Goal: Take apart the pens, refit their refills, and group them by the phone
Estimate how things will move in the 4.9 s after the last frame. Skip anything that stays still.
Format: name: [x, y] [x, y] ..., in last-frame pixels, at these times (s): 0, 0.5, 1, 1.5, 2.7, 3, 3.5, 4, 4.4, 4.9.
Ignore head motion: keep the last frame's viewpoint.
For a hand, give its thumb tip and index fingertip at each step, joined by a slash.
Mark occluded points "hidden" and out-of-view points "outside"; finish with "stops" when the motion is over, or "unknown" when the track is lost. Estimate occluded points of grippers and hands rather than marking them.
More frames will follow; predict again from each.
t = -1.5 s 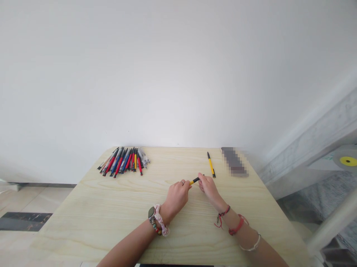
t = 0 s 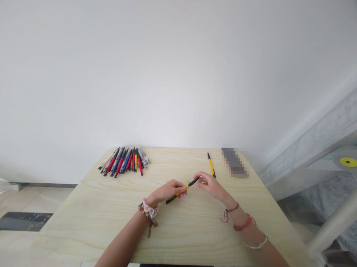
yellow pen barrel: [178, 194] [179, 195] [178, 194] [177, 194] [173, 190] [174, 191] [174, 193] [170, 189] [172, 192] [164, 181]
black pen grip section: [194, 182] [193, 185] [192, 182] [198, 176] [201, 174] [199, 175] [197, 173] stops
thin black refill: hidden hidden hidden [190, 182] [189, 175] [189, 175] [189, 181] [185, 176] [189, 181] [188, 173]
left hand: [188, 188]/[186, 196] [189, 189]/[187, 196] [188, 187]/[187, 195] [186, 186]/[191, 183] [181, 182]/[185, 180] [182, 183]/[186, 181] [183, 186]/[187, 184] [178, 182]/[181, 181] [181, 186]/[186, 183] [172, 174]/[172, 174]
right hand: [194, 183]/[193, 179] [195, 179]/[195, 183] [195, 180]/[196, 179] [198, 174]/[200, 168] [201, 175]/[200, 172] [198, 175]/[196, 173] [194, 178]/[192, 178] [200, 172]/[197, 172] [195, 177]/[191, 177] [199, 174]/[198, 176]

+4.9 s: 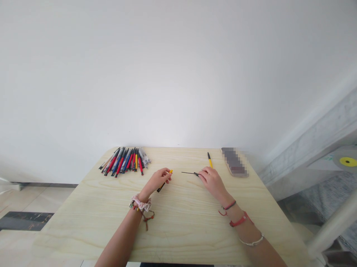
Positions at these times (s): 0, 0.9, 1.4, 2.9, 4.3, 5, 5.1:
yellow pen barrel: [165, 181] [168, 184] [172, 178] [156, 187] stops
left hand: [172, 174]/[172, 174] [174, 175]/[174, 175] [173, 179]/[172, 178] [169, 173]/[171, 174] [178, 173]/[179, 173] [182, 176]/[184, 177] [183, 177]/[185, 178]

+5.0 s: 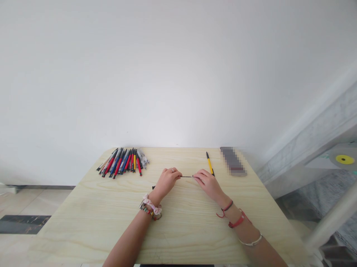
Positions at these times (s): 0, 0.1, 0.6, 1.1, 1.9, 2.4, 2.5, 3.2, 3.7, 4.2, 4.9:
yellow pen barrel: [154, 188] [154, 188] [154, 188] [154, 188] [154, 188] [154, 188] [154, 188] [154, 188] [171, 182] [172, 173] [182, 177]
left hand: [180, 176]/[182, 177] [181, 176]/[184, 177] [183, 178]/[186, 178] [176, 173]/[179, 173] [176, 174]/[179, 175] [177, 175]/[180, 175] [178, 175]/[181, 176] [184, 177]/[183, 165] [169, 182]/[168, 181] [170, 174]/[170, 173] [179, 178]/[180, 177]

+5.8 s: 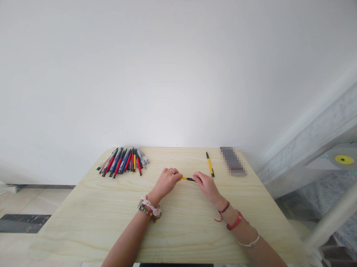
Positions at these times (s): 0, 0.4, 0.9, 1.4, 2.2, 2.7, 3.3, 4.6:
black pen grip section: [190, 179] [190, 178] [191, 176] [192, 178] [192, 178] [184, 160] [177, 162] [176, 163]
right hand: [194, 176]/[192, 178] [194, 177]/[195, 182] [193, 179]/[192, 174] [196, 174]/[197, 182] [196, 175]/[197, 181] [196, 175]/[196, 166] [186, 194]/[181, 187] [185, 194]/[181, 190]

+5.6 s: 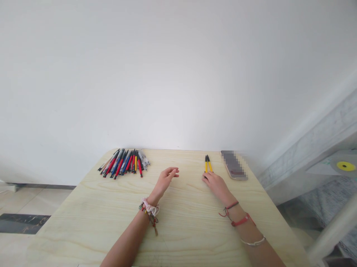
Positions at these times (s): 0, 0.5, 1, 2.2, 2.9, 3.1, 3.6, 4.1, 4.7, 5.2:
clear pen with gray clicker: hidden hidden [142, 156] [195, 183] [185, 179] [185, 181] [186, 178] [184, 182] [179, 178] [179, 178]
clear pen front barrel: hidden hidden hidden [202, 165] [202, 175] [200, 178] [202, 174] [199, 181] [197, 178] [197, 176]
black gel refill: hidden hidden hidden [200, 169] [196, 177] [194, 179] [195, 176] [192, 181] [189, 178] [188, 177]
left hand: [177, 168]/[179, 168] [153, 165]/[151, 162] [152, 163]/[147, 162] [197, 191]/[193, 184] [184, 180]/[186, 180] [182, 182]/[181, 190] [184, 178]/[186, 178] [182, 178]/[183, 186] [176, 173]/[174, 184] [176, 172]/[176, 183]
right hand: [204, 177]/[203, 178] [205, 178]/[204, 178] [197, 182]/[196, 184] [198, 175]/[197, 176] [206, 167]/[210, 180] [205, 169]/[209, 182] [207, 167]/[212, 179] [205, 176]/[207, 185] [201, 175]/[201, 176] [202, 174]/[200, 174]

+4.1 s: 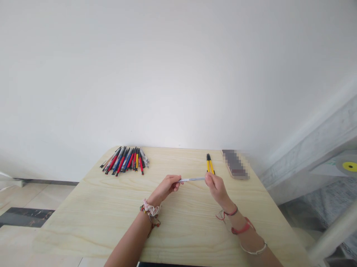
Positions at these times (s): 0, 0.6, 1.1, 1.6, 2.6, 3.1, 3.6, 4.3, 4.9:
clear pen with gray clicker: [185, 180] [180, 176] [179, 176] [175, 172] [168, 172] [160, 170] [160, 169] [171, 174] [175, 171]
clear pen front barrel: [200, 179] [198, 176] [198, 175] [203, 170] [197, 174] [203, 169] [199, 172] [194, 178] [191, 184]
black gel refill: [192, 179] [189, 176] [189, 175] [194, 169] [188, 174] [180, 168] [179, 173] [182, 175] [182, 175]
left hand: [183, 176]/[183, 184] [177, 171]/[174, 182] [177, 170]/[176, 180] [172, 167]/[173, 175] [180, 172]/[179, 176] [171, 167]/[170, 172] [171, 167]/[169, 173] [171, 175]/[169, 171] [174, 175]/[174, 171]
right hand: [205, 174]/[207, 183] [202, 173]/[202, 174] [202, 172]/[200, 172] [207, 168]/[207, 168] [200, 173]/[200, 172] [207, 168]/[207, 167] [202, 173]/[201, 172] [197, 179]/[197, 180] [196, 171]/[193, 170]

